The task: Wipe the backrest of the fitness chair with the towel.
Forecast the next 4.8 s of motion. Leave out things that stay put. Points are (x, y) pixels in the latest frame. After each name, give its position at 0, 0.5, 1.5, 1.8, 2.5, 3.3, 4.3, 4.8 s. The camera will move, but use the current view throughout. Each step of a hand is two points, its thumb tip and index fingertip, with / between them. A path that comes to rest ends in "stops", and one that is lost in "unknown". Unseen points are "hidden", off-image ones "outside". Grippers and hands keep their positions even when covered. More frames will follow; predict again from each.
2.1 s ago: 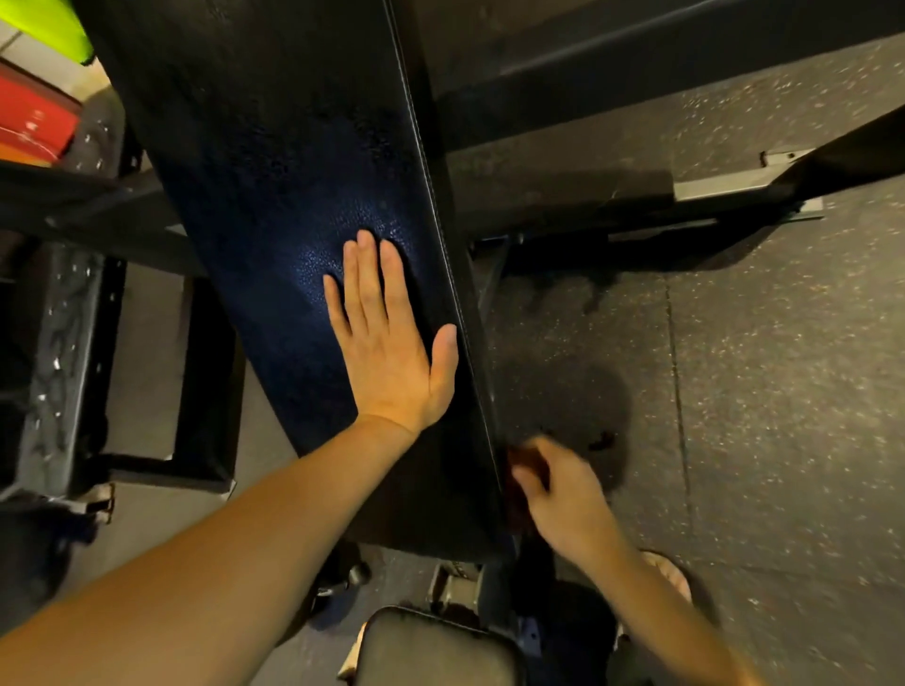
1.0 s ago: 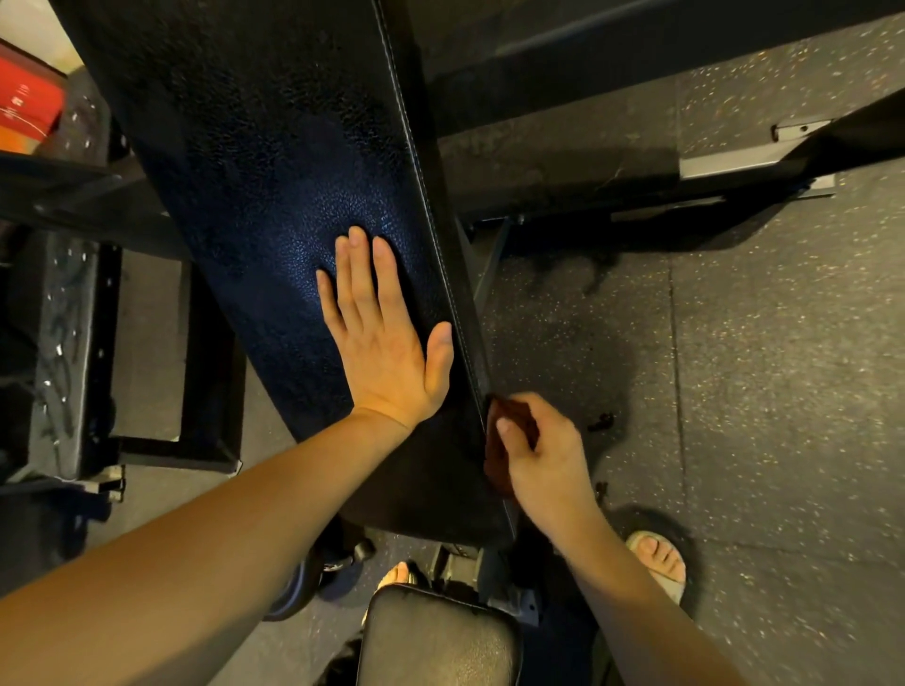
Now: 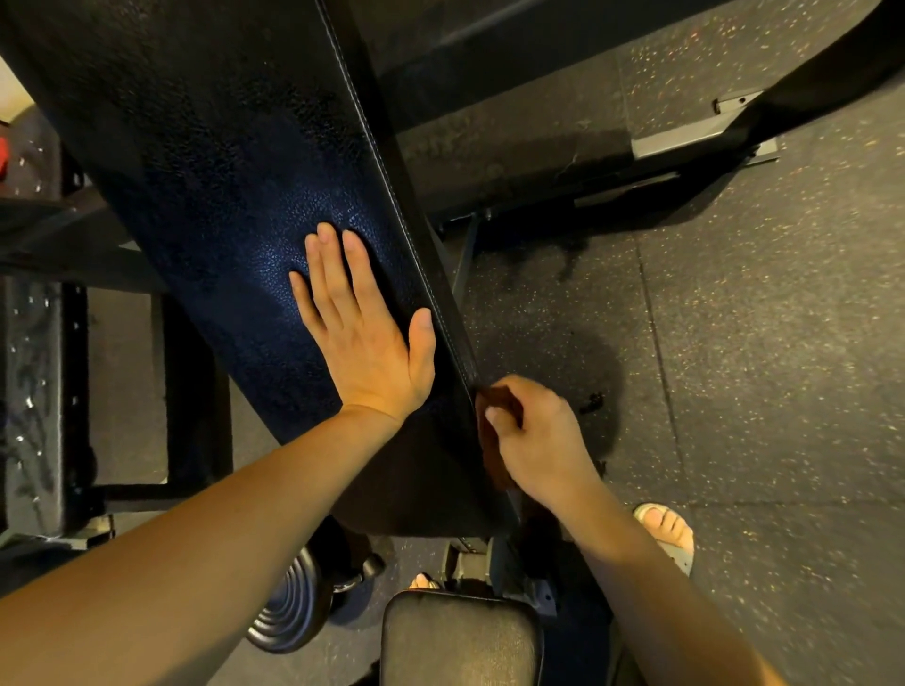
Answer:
reddish-brown towel: (492, 431) (514, 483) (531, 504) (534, 503) (478, 370) (482, 374) (480, 361) (493, 408)
right hand: (493, 408)/(484, 398) (509, 456)/(498, 448) (535, 470)/(534, 472) (541, 471)/(542, 463) (488, 378)/(481, 358) (493, 367)/(488, 369) (485, 340)/(485, 340) (504, 400)/(501, 396)

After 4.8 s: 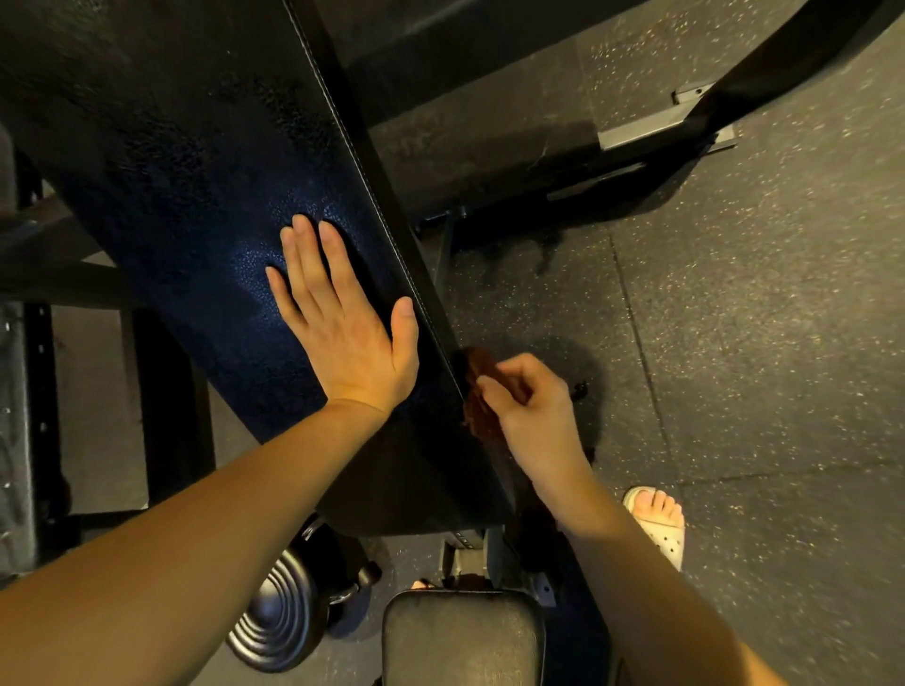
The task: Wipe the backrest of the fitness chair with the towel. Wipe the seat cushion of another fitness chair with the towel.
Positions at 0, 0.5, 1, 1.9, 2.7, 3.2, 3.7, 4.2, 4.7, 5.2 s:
reddish-brown towel: (481, 396) (505, 466) (488, 425) (520, 446) outside outside outside outside outside outside
left hand: (401, 286)/(319, 225) (399, 287)/(319, 229) (400, 287)/(316, 227) (404, 311)/(325, 230) outside outside outside outside outside (8, 562)/outside
right hand: (490, 386)/(488, 383) (511, 448)/(500, 453) (493, 403)/(488, 406) (519, 432)/(519, 439) outside outside outside outside outside outside

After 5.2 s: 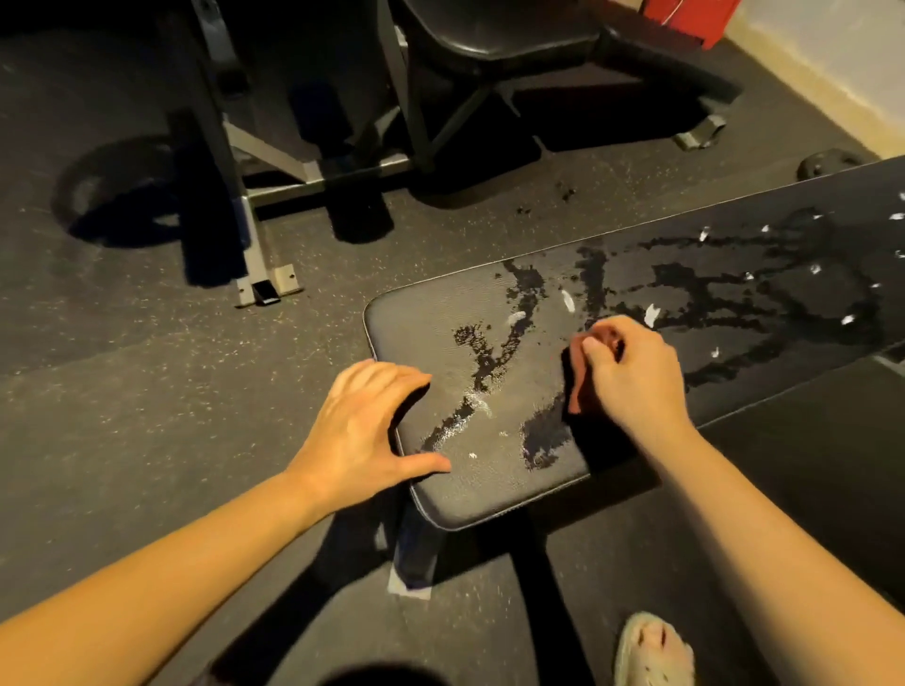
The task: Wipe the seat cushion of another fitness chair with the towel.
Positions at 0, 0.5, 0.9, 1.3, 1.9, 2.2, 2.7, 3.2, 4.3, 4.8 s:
reddish-brown towel: (581, 373) (503, 363) (598, 311) (542, 362) (597, 287) (550, 364) (582, 372) (531, 441) (457, 312) (463, 345)
left hand: (453, 465)/(429, 379) (446, 474)/(425, 374) (448, 481)/(416, 358) (453, 470)/(403, 353) (450, 458)/(392, 355) (472, 461)/(400, 369) (521, 481)/(415, 410) (491, 509)/(404, 400) (474, 505)/(397, 410) (469, 532)/(402, 428)
right hand: (591, 339)/(587, 338) (501, 348)/(511, 356) (597, 299)/(610, 304) (544, 357)/(561, 362) (596, 285)/(610, 279) (558, 366)/(559, 355) (585, 370)/(589, 361) (528, 445)/(531, 433) (448, 314)/(455, 304) (454, 345)/(466, 337)

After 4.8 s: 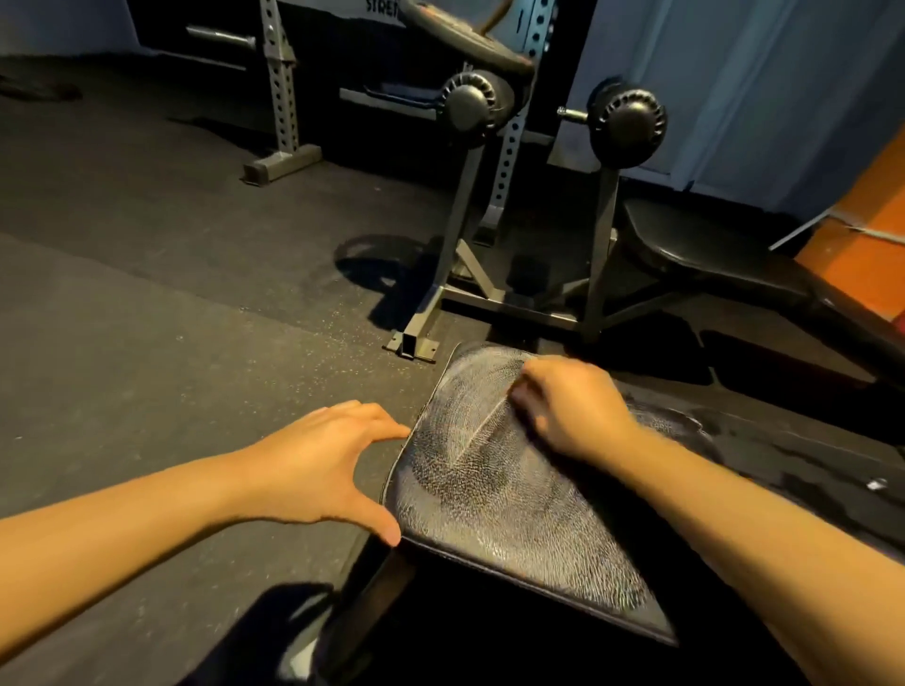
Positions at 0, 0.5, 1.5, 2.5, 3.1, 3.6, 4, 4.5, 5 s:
reddish-brown towel: (520, 396) (580, 416) (741, 458) (553, 413) (610, 490) (670, 548) (615, 537) (665, 536) (743, 549)
left hand: (405, 542)/(422, 423) (403, 540)/(418, 423) (529, 501)/(508, 421) (514, 497)/(478, 394) (512, 503)/(472, 403) (586, 547)/(556, 442) (603, 556)/(563, 442) (599, 549)/(563, 439) (597, 549)/(568, 436)
right hand: (512, 389)/(527, 392) (573, 411)/(589, 412) (746, 462)/(757, 454) (553, 409)/(556, 411) (616, 497)/(622, 481) (681, 557)/(686, 543) (622, 534)/(622, 533) (679, 542)/(681, 540) (755, 560)/(754, 550)

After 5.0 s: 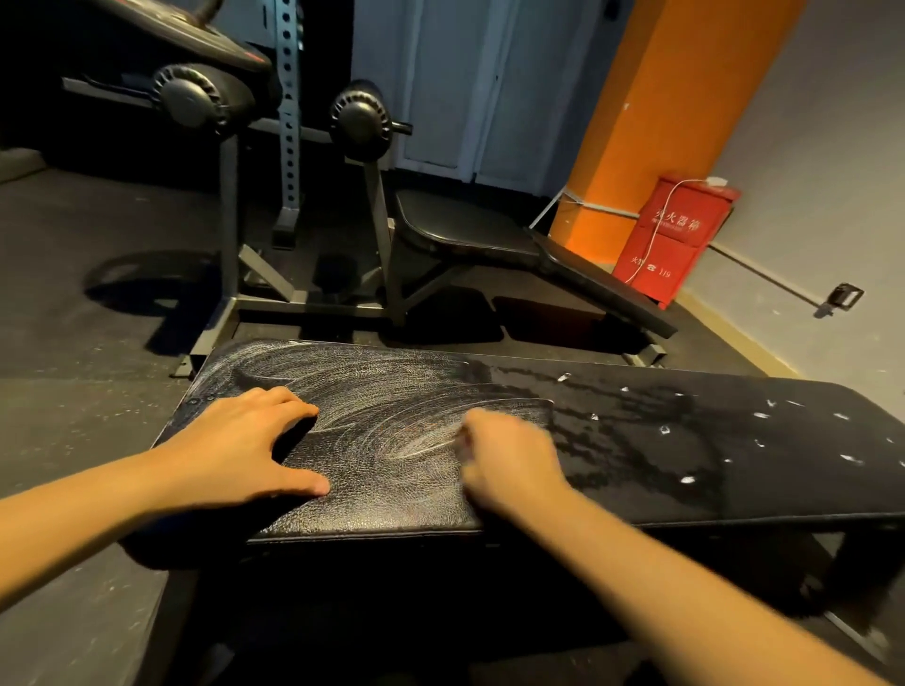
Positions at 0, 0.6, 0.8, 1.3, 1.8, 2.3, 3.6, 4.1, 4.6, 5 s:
reddish-brown towel: (465, 446) (562, 442) (416, 475) (461, 428) (486, 386) (489, 377) (513, 475) (547, 427) (514, 399) (477, 394)
left hand: (333, 481)/(327, 401) (333, 483)/(326, 406) (332, 481)/(325, 404) (330, 481)/(323, 411) (328, 479)/(324, 414) (334, 481)/(329, 409) (329, 481)/(325, 403) (331, 481)/(327, 401) (332, 483)/(325, 403) (316, 485)/(309, 408)
right hand: (472, 450)/(473, 443) (576, 429)/(575, 425) (425, 481)/(430, 478) (463, 425)/(469, 423) (491, 396)/(492, 387) (493, 379)/(497, 374) (510, 469)/(524, 470) (541, 428)/(550, 423) (515, 387)/(522, 387) (476, 393)/(484, 386)

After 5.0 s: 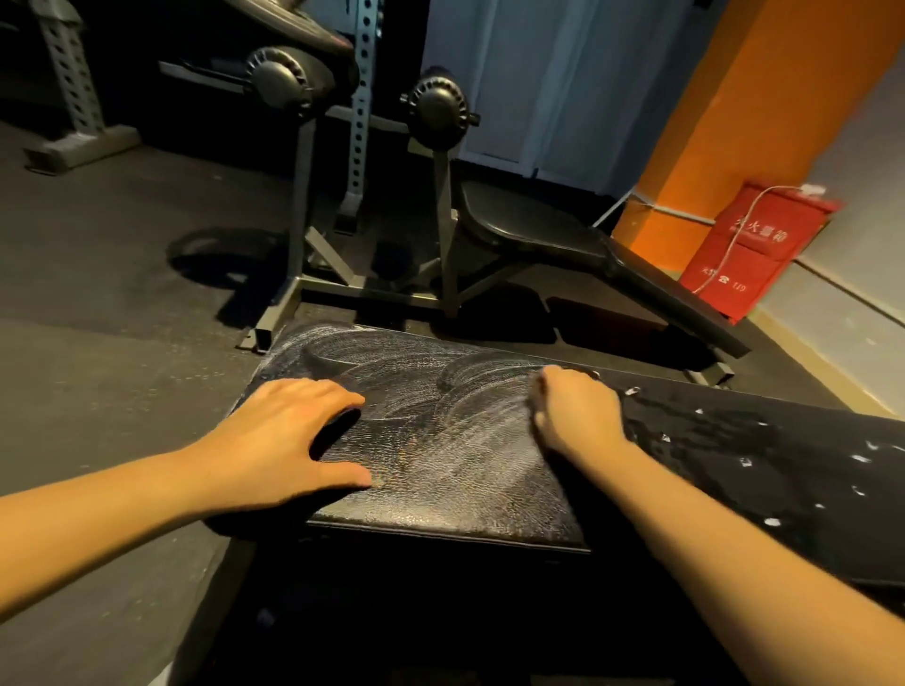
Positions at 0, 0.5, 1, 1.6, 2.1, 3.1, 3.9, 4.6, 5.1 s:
reddish-brown towel: (539, 399) (484, 373) (421, 353) (322, 390) (322, 391) (227, 413) (288, 325) (252, 400) (326, 315)
left hand: (379, 477)/(372, 395) (252, 534)/(262, 391) (251, 535)/(242, 429) (248, 535)/(240, 423) (241, 534)/(235, 427) (245, 530)/(228, 443) (215, 509)/(210, 454) (217, 502)/(215, 423) (248, 520)/(240, 430)
right hand: (538, 398)/(546, 392) (481, 374)/(491, 368) (420, 359)/(431, 348) (318, 392)/(328, 385) (337, 361)/(342, 353) (253, 421)/(233, 410) (297, 326)/(291, 327) (270, 414)/(243, 397) (340, 334)/(319, 323)

